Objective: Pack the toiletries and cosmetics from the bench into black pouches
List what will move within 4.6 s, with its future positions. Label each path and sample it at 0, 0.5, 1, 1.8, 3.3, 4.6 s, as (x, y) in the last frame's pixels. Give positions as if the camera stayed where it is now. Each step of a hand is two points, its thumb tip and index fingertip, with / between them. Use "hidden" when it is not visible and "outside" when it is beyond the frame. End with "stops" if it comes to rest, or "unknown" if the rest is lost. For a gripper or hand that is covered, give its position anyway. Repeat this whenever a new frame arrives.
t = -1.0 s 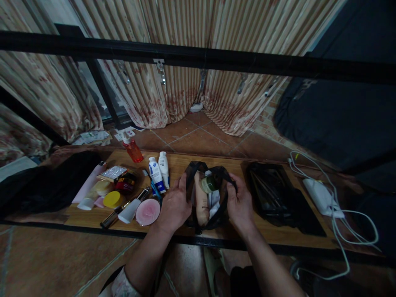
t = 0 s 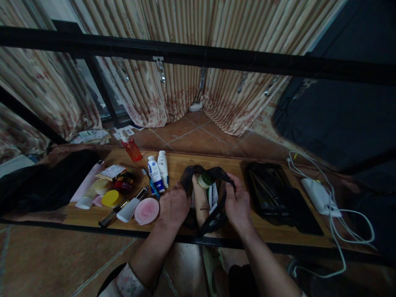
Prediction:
black mesh pouch with toiletries: (205, 199) (206, 200) (208, 200) (208, 197) (216, 198) (213, 195)
left hand: (185, 196)/(180, 189) (182, 195)/(181, 193) (188, 189)/(184, 191) (190, 179)/(188, 191) (198, 181)/(199, 184) (200, 179)/(201, 182)
right hand: (230, 183)/(225, 174) (229, 183)/(225, 174) (231, 183)/(227, 175) (231, 185)/(228, 175) (241, 180)/(236, 175) (230, 185)/(226, 189)

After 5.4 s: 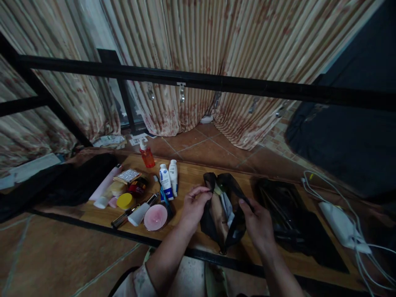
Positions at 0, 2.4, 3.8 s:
black mesh pouch with toiletries: (223, 210) (244, 200) (225, 201)
left hand: (210, 194)/(211, 193) (240, 214)/(236, 202) (208, 199)/(203, 186)

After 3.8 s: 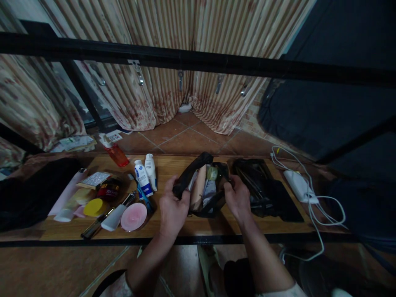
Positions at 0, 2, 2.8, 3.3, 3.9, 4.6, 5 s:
black mesh pouch with toiletries: (203, 186) (197, 187) (192, 179) (197, 182) (201, 188) (205, 188) (203, 191)
left hand: (185, 188)/(179, 177) (172, 194)/(176, 185) (195, 202)/(197, 200) (192, 196)/(186, 181) (187, 184)/(189, 180) (190, 186)/(197, 184) (178, 186)/(183, 184)
right hand: (227, 182)/(225, 178) (204, 184)/(198, 185) (192, 194)/(204, 173) (216, 192)/(209, 176) (218, 196)/(213, 191) (213, 185)/(219, 168) (228, 181)/(222, 171)

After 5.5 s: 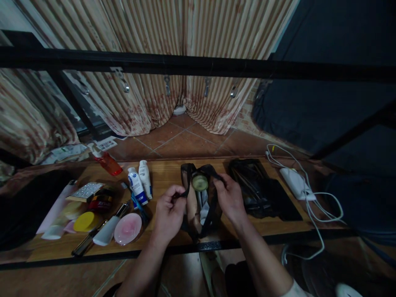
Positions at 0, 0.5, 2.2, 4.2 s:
black mesh pouch with toiletries: (200, 200) (202, 200) (239, 183) (231, 186)
left hand: (184, 198)/(186, 198) (189, 195)/(191, 190) (237, 193)/(224, 174) (229, 194)/(216, 178)
right hand: (216, 179)/(212, 177) (216, 178)/(211, 181) (245, 173)/(249, 165) (294, 182)/(288, 177)

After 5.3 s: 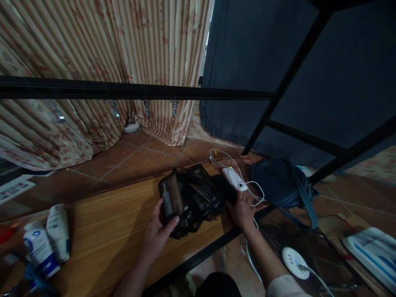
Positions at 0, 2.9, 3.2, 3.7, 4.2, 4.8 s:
black mesh pouch with toiletries: hidden (186, 204) (181, 203) (178, 197) (171, 205) (157, 208)
black mesh pouch with brushes: (202, 191) (209, 189) (207, 197) (208, 193) (204, 196) (195, 202)
right hand: (227, 200)/(236, 190) (205, 214)/(205, 206) (209, 230)/(204, 228) (206, 232)/(199, 232) (203, 236)/(200, 244) (213, 241)/(207, 244)

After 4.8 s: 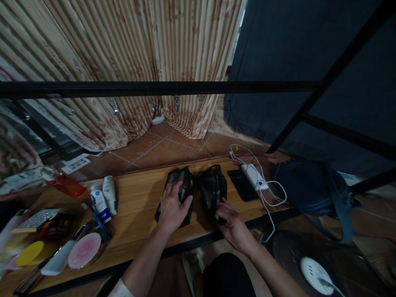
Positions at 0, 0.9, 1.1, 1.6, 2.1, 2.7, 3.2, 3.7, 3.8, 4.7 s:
black mesh pouch with toiletries: (178, 191) (197, 188) (198, 189) (193, 187) stops
black mesh pouch with brushes: (212, 191) (228, 190) (228, 189) (225, 185) stops
flat empty black pouch: outside outside outside outside outside outside outside outside outside (109, 213)
left hand: (190, 196)/(184, 182) (200, 207)/(191, 187) (200, 207)/(192, 188) (186, 213)/(179, 194) (169, 218)/(172, 204) (93, 221)/(101, 209) outside outside outside (52, 291)/(67, 272)
right hand: (224, 225)/(219, 226) (237, 206)/(238, 201) (238, 206)/(240, 201) (234, 205)/(240, 192) (187, 208)/(190, 197) (108, 221)/(111, 215) (106, 224)/(115, 218) (115, 225)/(123, 218) (114, 226)/(121, 219) (118, 210)/(107, 211)

